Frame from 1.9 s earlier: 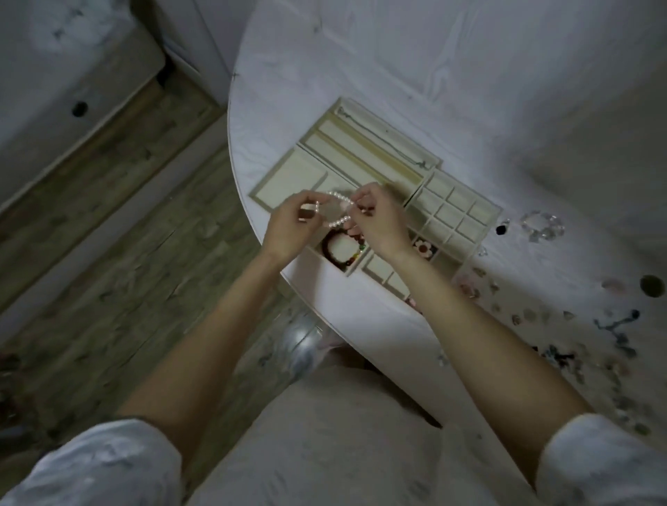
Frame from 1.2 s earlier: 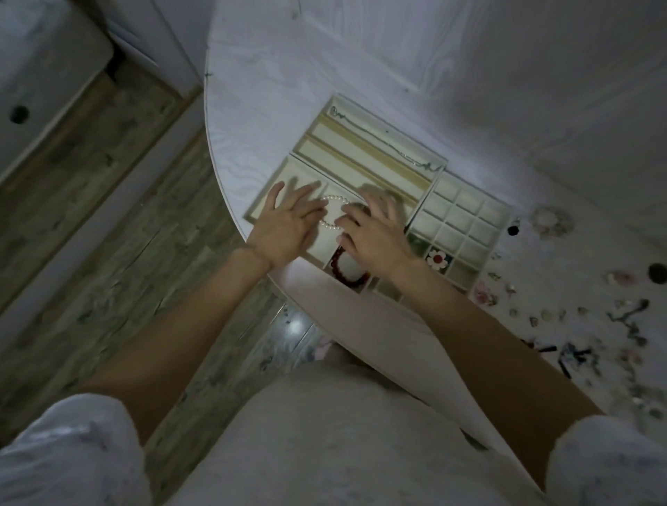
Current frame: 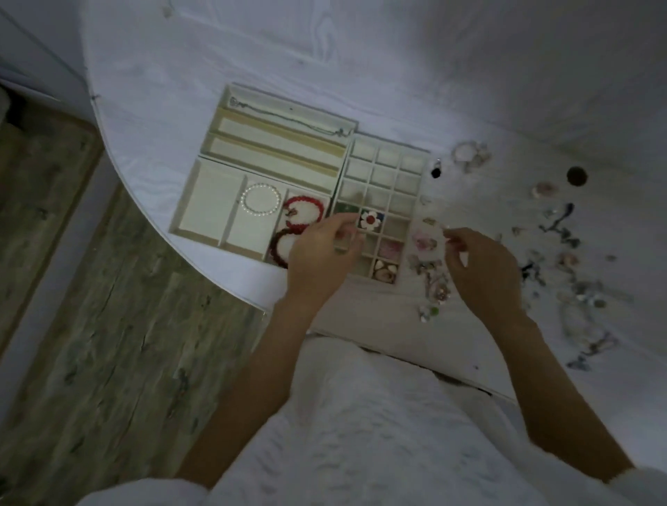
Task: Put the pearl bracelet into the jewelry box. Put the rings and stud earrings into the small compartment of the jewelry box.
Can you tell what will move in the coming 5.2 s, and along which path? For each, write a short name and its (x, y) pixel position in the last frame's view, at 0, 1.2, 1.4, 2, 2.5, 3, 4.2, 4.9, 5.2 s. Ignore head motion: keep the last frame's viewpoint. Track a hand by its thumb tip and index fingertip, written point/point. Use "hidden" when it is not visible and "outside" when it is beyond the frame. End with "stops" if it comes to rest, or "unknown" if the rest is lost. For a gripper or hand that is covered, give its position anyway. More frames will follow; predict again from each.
silver stud earring: (429, 221) (430, 220) (421, 214) (391, 193) (373, 204) (370, 204) (370, 199) stops
left hand: (360, 232)/(356, 215) (402, 264)/(399, 245) (401, 264)/(398, 245) (333, 249)/(318, 233) (321, 250)/(311, 231) (316, 249)/(312, 232) (314, 249)/(311, 233) (317, 246)/(312, 231) (380, 241)/(368, 227)
right hand: (452, 239)/(447, 232) (430, 223)/(428, 215) (434, 221)/(432, 219) (393, 190)/(382, 182) (374, 191)/(371, 189) (374, 194)/(374, 197) (380, 193)/(375, 191) (376, 196)/(369, 190) (461, 171)/(457, 162)

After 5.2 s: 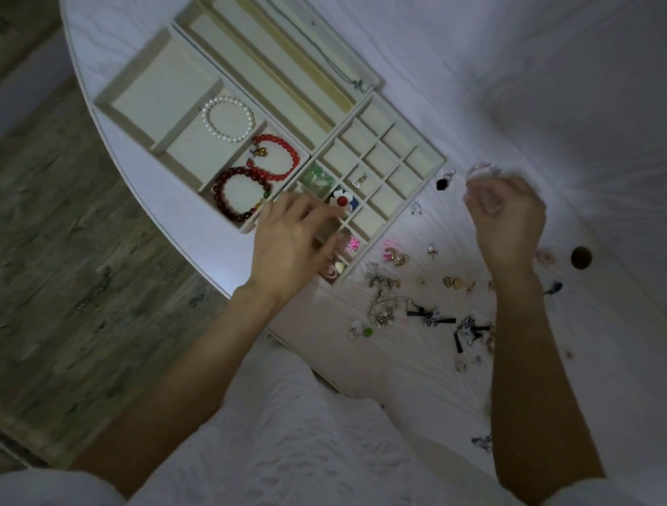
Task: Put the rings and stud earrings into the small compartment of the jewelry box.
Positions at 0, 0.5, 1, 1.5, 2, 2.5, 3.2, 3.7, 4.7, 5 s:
black stone ring: (443, 184) (443, 184) (394, 155) (371, 159) (372, 159) (368, 162) (366, 159) (367, 159) stops
right hand: (468, 194)/(468, 182) (447, 208)/(443, 204) (393, 156)/(391, 146) (373, 162)/(374, 154) (375, 154)/(373, 148) (376, 141)/(378, 148) (367, 161)/(372, 153) (375, 161)/(376, 156) (377, 152)/(374, 146) (369, 155)/(372, 150)

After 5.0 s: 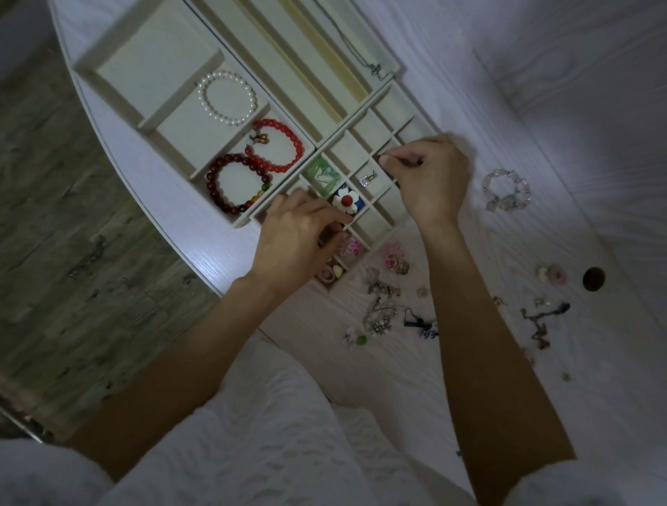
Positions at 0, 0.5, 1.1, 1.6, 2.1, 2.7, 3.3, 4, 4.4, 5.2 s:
small silver ring: hidden hidden hidden (424, 213) (427, 209) (417, 183) (413, 185) (405, 178) stops
right hand: (381, 152)/(385, 146) (393, 153)/(397, 151) (423, 158)/(423, 152) (455, 221)/(451, 200) (429, 210)/(431, 197) (416, 180)/(415, 170) (433, 190)/(417, 181) (403, 180)/(416, 177) (406, 180)/(419, 176) (445, 257)/(452, 237)

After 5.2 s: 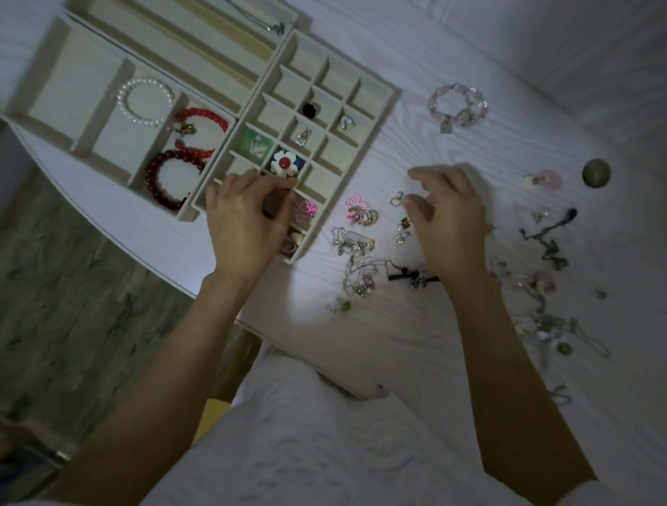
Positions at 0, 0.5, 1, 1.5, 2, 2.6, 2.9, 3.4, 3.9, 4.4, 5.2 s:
thin ring with sparkly charm: (397, 199) (392, 172) (246, 107) (261, 121) (256, 116) (260, 121) (254, 107) (255, 109) (256, 111) (258, 113) (267, 118)
left hand: (292, 192)/(291, 181) (292, 191)/(289, 180) (219, 166)/(221, 154) (215, 166)/(211, 146) stops
right hand: (411, 195)/(411, 172) (404, 166)/(395, 161) (254, 107)/(256, 97) (276, 110)/(274, 105) (269, 103)/(276, 101) (269, 118)/(270, 112) (260, 106)/(266, 102) (259, 103)/(266, 95) (256, 99)/(264, 98) (265, 119)/(267, 121) (266, 115)/(271, 101)

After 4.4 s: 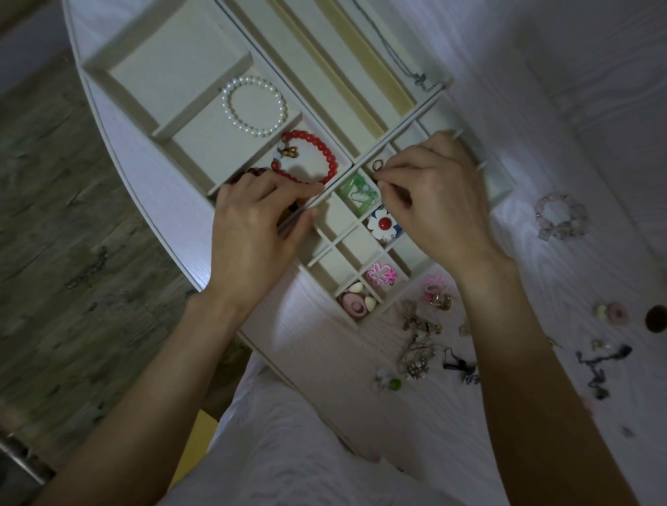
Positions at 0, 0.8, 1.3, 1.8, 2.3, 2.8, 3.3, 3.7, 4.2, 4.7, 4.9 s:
silver stud earring: (478, 326) (478, 326) (478, 326) (478, 326) (478, 326) (478, 326) (478, 326) (478, 326) (498, 332) (412, 205) (408, 208)
left hand: (312, 205)/(315, 184) (310, 206)/(313, 184) (311, 205)/(314, 183) (311, 205)/(314, 184) (415, 312)/(418, 282) (436, 359)/(434, 326) (437, 347)/(433, 318) (428, 346)/(433, 319) (436, 347)/(438, 327) (300, 206)/(296, 183) (309, 204)/(308, 187)
right hand: (381, 174)/(378, 173) (378, 166)/(388, 152) (378, 166)/(387, 152) (386, 157)/(393, 151) (499, 366)/(503, 337) (536, 376)/(535, 357) (469, 323)/(472, 303) (509, 349)/(518, 331) (504, 339)/(508, 336) (422, 208)/(421, 198) (417, 212)/(414, 200)

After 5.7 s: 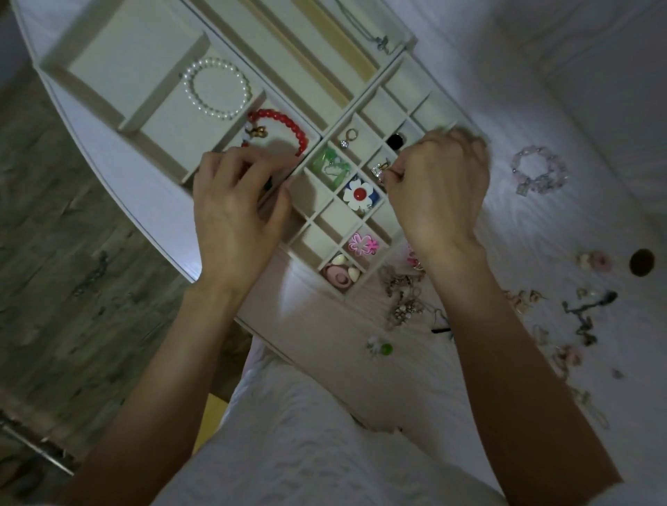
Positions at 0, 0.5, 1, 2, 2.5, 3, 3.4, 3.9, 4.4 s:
small gold-toned stud earring: (482, 278) (482, 278) (482, 278) (482, 278) (482, 278) (482, 278) (482, 278) (466, 265) (443, 230)
left hand: (282, 176)/(283, 158) (294, 166)/(303, 150) (297, 166)/(300, 151) (297, 167)/(302, 150) (297, 169)/(302, 151) (349, 209)/(340, 187) (371, 269)/(381, 249) (368, 268)/(377, 249) (369, 270)/(385, 249)
right hand: (396, 157)/(404, 166) (405, 162)/(402, 180) (405, 192)/(394, 180) (406, 192)/(398, 178) (398, 194)/(392, 184) (470, 245)/(470, 224) (449, 315)/(450, 306) (474, 275)/(475, 270) (449, 239)/(449, 224)

